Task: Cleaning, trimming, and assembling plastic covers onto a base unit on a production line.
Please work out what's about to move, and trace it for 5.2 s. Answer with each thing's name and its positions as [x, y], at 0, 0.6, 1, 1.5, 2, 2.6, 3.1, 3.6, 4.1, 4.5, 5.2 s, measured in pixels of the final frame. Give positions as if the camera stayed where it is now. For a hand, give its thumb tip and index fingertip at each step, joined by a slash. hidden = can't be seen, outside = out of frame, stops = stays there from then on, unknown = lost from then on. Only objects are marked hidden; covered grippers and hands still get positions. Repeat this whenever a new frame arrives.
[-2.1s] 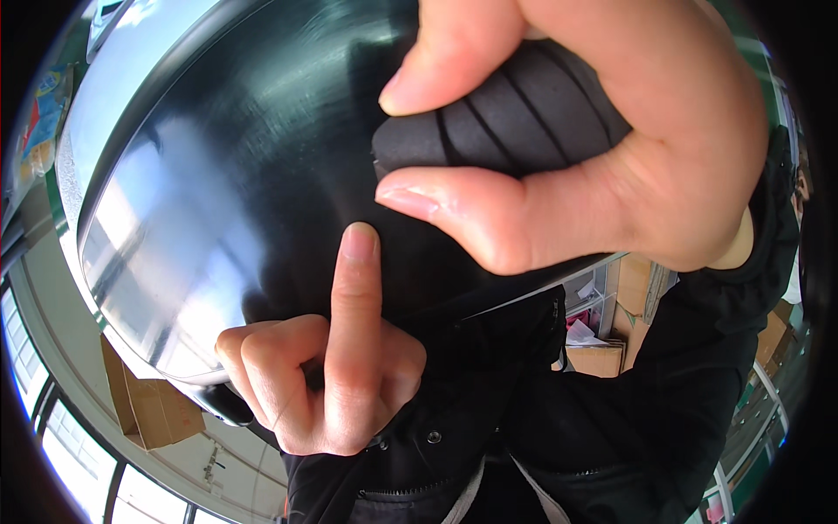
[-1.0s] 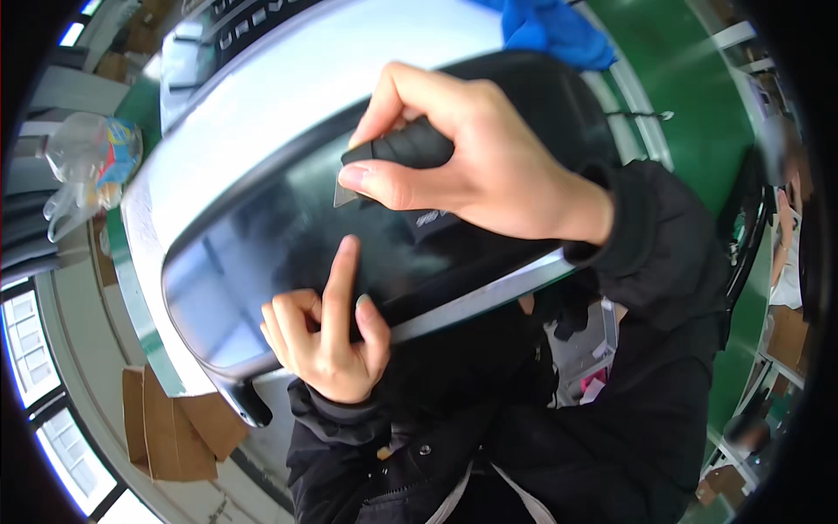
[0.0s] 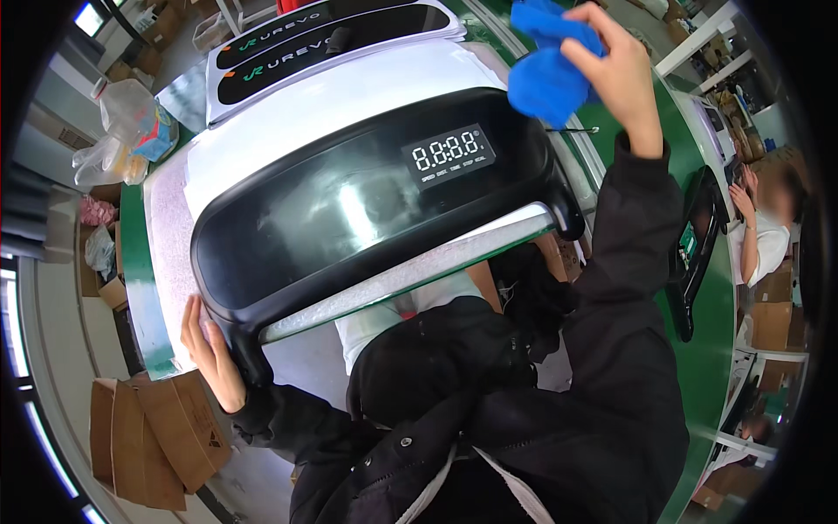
black-handled scraper blade: [339, 39] [339, 39] [339, 39] [339, 39] [339, 39] [339, 39] [331, 22] hidden hidden hidden hidden
blue cleaning cloth: [550, 65] [224, 260] [516, 119] [223, 243] [527, 98] [403, 50] [392, 31] stops
black UREVO cover panel: [327, 50] [327, 50] [327, 50] [327, 50] [327, 50] [327, 50] [327, 50] [327, 50] [268, 72] outside outside
left hand: [206, 329]/[187, 306] [254, 343]/[225, 313] [257, 330]/[204, 294] [256, 336]/[216, 310] [261, 326]/[208, 292] [197, 276]/[182, 260] [214, 106]/[201, 125] [203, 102]/[196, 106] [200, 75]/[206, 68] [195, 120]/[196, 117] [196, 149]/[203, 129]
right hand: [557, 48]/[558, 25] [209, 343]/[195, 311] [514, 114]/[517, 92] [209, 325]/[197, 301] [532, 91]/[532, 76] [385, 54]/[392, 42] [342, 35]/[345, 23] [446, 25]/[472, 16] [213, 81]/[238, 61] outside outside

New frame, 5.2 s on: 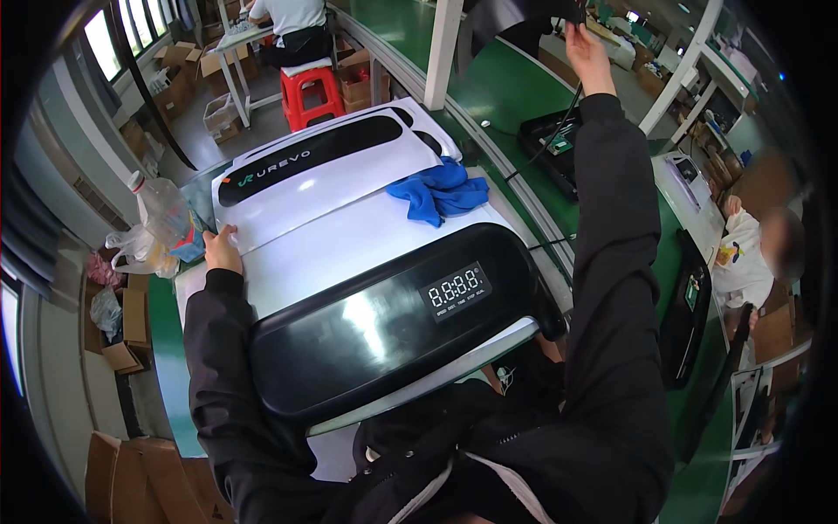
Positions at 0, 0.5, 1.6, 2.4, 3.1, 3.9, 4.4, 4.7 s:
black UREVO cover panel: [504, 16] [449, 25] [391, 210] [398, 253] [391, 298] [417, 311] stops
left hand: [224, 247]/[232, 228] [242, 235]/[239, 241] [169, 399]/[167, 363] [226, 349]/[234, 354] [252, 341]/[264, 362] [262, 344]/[271, 372] stops
right hand: [581, 26]/[575, 22] [650, 35]/[645, 31] [524, 143]/[512, 133] [519, 180]/[516, 177] [556, 191]/[544, 187] [567, 189]/[557, 182] [574, 192]/[567, 185] [574, 193]/[566, 186]

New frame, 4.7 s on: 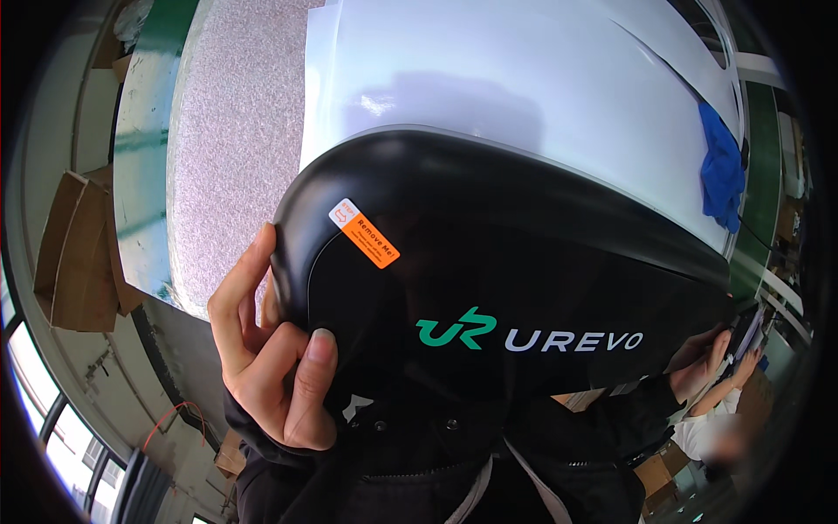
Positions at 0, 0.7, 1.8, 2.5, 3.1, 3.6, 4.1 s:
black UREVO cover panel: [546, 312] [553, 313] [543, 309] [569, 322] [635, 322] [632, 314] [614, 290]
left hand: [316, 333]/[318, 363] [316, 332]/[321, 363] [310, 326]/[314, 349] [271, 326]/[295, 330] [219, 308]/[232, 240] [243, 318]/[247, 266] [214, 313]/[216, 262]
right hand: [720, 341]/[724, 325] [721, 338]/[721, 327] [719, 335]/[722, 319] [722, 330]/[717, 319] [716, 326]/[705, 337] [711, 324]/[699, 337] [707, 318]/[698, 335]

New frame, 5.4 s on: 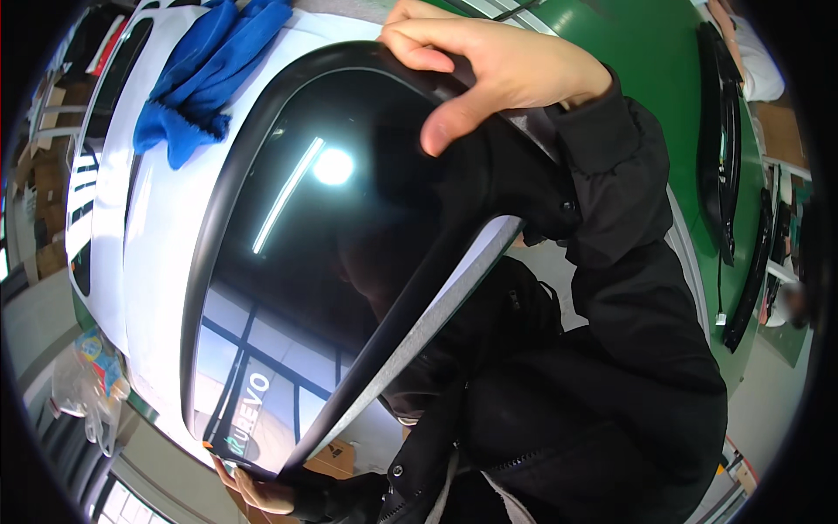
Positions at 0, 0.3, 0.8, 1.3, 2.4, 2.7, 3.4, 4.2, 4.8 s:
black UREVO cover panel: [321, 262] [316, 288] [290, 365] [305, 313] [273, 373] [294, 302] [293, 253] [271, 352] [290, 304]
black plastic console base with display: [327, 262] [327, 262] [327, 262] [327, 262] [327, 262] [327, 262] [327, 262] [305, 285] [320, 255]
left hand: [234, 475]/[226, 457] [238, 466]/[233, 449] [239, 464]/[252, 449] [235, 458]/[258, 455] [240, 452]/[255, 445] [250, 446]/[245, 434] [258, 447]/[252, 436] [261, 449]/[274, 468] [268, 445]/[218, 436]
right hand: [430, 148]/[460, 70] [423, 119]/[433, 47] [223, 147]/[272, 132] [234, 370]/[236, 375] [178, 373]/[198, 360] [214, 465]/[222, 460] [244, 486]/[251, 480] [424, 6]/[452, 8] outside

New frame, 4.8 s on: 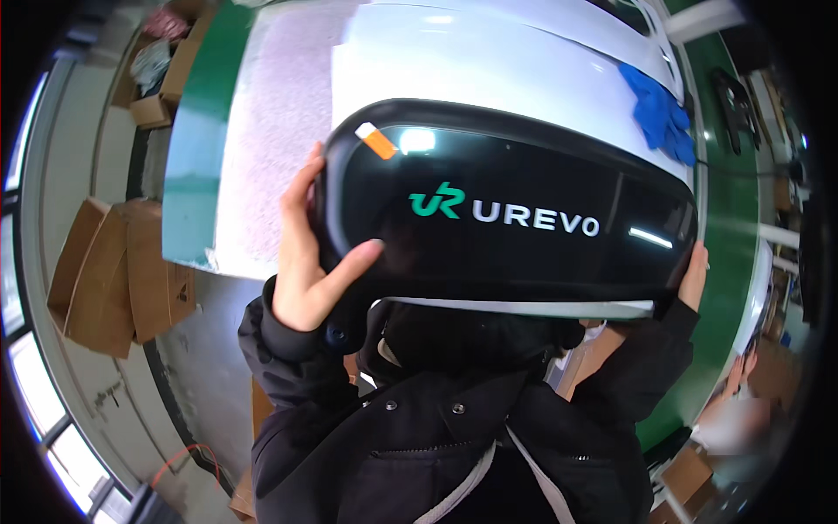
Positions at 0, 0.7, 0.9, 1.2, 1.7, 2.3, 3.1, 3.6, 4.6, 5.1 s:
black UREVO cover panel: [524, 210] [559, 226] [572, 223] [569, 223] [566, 215] [569, 211] [558, 206] [580, 210] [589, 211] [572, 211]
black plastic console base with display: [517, 210] [537, 222] [546, 219] [543, 218] [540, 208] [541, 203] [538, 199] [558, 202] [563, 198] [545, 207]
left hand: [368, 244]/[322, 162] [484, 286]/[458, 232] [482, 289]/[456, 236] [473, 285]/[448, 234] [323, 232]/[286, 214] [327, 220]/[286, 207] [328, 219]/[284, 208] [327, 216]/[296, 197] [312, 217]/[289, 196] [350, 214]/[315, 180]

